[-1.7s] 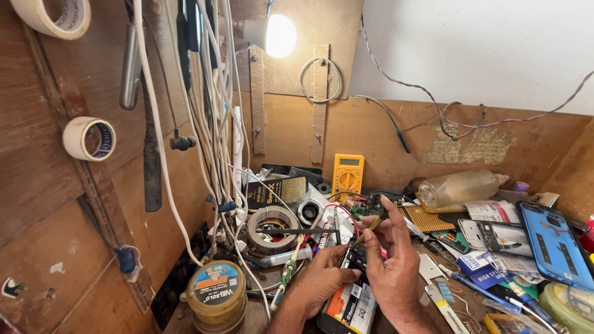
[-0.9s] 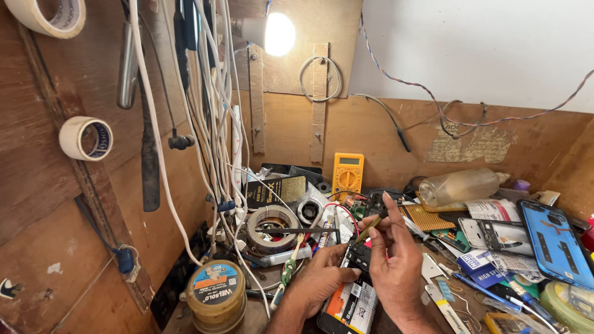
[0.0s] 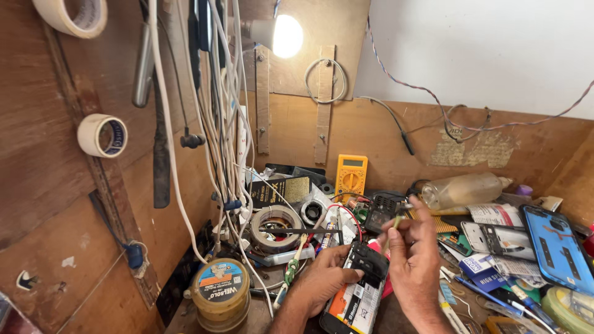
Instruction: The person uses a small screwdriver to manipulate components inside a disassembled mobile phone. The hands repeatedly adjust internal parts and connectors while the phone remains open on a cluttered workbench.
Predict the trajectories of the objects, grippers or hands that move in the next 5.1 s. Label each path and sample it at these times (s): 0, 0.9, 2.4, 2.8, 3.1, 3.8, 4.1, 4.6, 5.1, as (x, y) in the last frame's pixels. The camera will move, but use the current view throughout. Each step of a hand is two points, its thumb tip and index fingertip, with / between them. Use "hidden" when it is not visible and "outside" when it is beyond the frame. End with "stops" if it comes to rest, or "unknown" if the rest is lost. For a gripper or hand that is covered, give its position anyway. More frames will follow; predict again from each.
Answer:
small yellow screwdriver with black cap: (394, 227) (363, 247) (357, 245) (369, 242) (366, 244) (360, 247) (391, 217) (392, 225) (379, 229)
left hand: (362, 278)/(371, 258) (362, 276)/(363, 252) (362, 277)/(364, 260) (363, 277)/(371, 261) (365, 277)/(373, 263) (364, 278)/(366, 265) (366, 275)/(371, 264) (362, 271)/(369, 258) (360, 270)/(357, 247)
right hand: (392, 232)/(411, 201) (357, 252)/(361, 243) (360, 252)/(364, 246) (363, 247)/(367, 243) (362, 251)/(364, 242) (360, 254)/(362, 246) (381, 219)/(371, 213) (393, 223)/(398, 208) (373, 235)/(405, 199)

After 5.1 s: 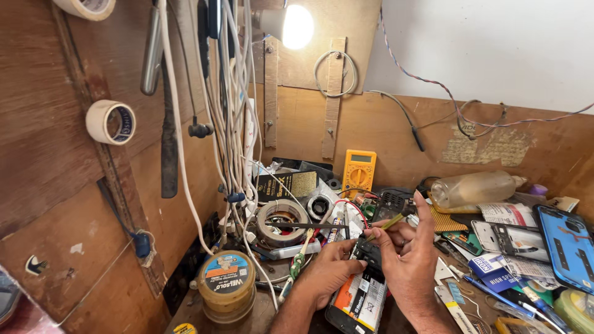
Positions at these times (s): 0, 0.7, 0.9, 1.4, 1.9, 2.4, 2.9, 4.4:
left hand: (365, 266)/(363, 243) (367, 268)/(374, 245) (367, 268)/(373, 246) (368, 268)/(375, 246) (368, 268)/(375, 247) (367, 268)/(374, 248) (367, 268)/(372, 245) (366, 269)/(376, 250)
right hand: (380, 232)/(414, 196) (374, 233)/(398, 201) (375, 233)/(400, 201) (378, 231)/(405, 201) (375, 234)/(402, 202) (375, 234)/(402, 201) (370, 232)/(391, 196) (380, 227)/(404, 191)

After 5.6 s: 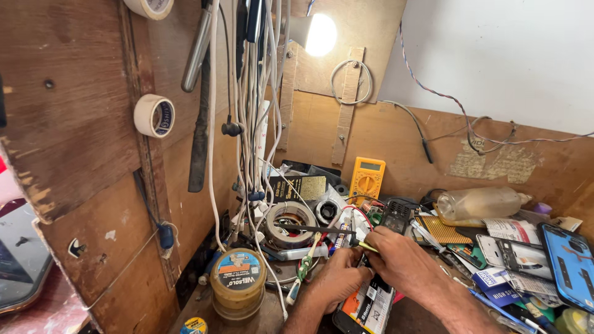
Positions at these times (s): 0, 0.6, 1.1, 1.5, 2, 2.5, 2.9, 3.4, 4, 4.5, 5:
small yellow screwdriver with black cap: (368, 247) (364, 244) (373, 241) (437, 263) (443, 271) (429, 243) (418, 247) (413, 251) (406, 255) (404, 249) (404, 256)
right hand: (370, 256)/(368, 246) (372, 253)/(378, 249) (371, 252)/(381, 251) (425, 266)/(434, 269) (433, 274)/(437, 272) (424, 248)/(412, 247) (423, 241)/(417, 233) (408, 253)/(433, 227) (403, 256)/(427, 229) (392, 256)/(417, 223) (403, 245)/(420, 220)

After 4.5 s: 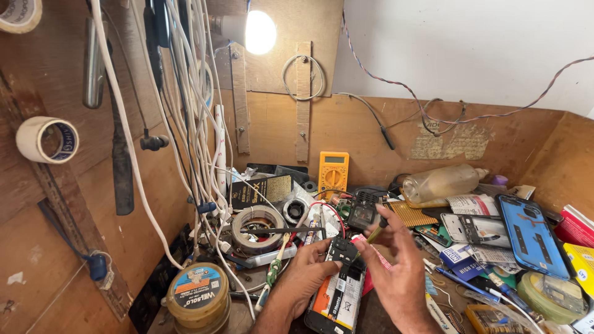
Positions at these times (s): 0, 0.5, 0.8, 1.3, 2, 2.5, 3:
opened black phone with orange and white battery: (337, 287) (337, 287) (337, 287) (334, 285) (344, 263) (363, 260) (364, 262)
small yellow screwdriver with black cap: (370, 238) (370, 245) (370, 240) (374, 242) (432, 242) (436, 247) (434, 250)
left hand: (340, 268)/(348, 246) (340, 268)/(348, 248) (341, 269)/(348, 248) (342, 278)/(332, 253) (350, 256)/(369, 228) (366, 263)/(392, 249) (369, 267)/(390, 257)
right hand: (360, 246)/(380, 211) (369, 234)/(382, 208) (361, 243)/(379, 210) (365, 243)/(389, 211) (436, 235)/(464, 225) (441, 239)/(466, 227) (443, 239)/(468, 228)

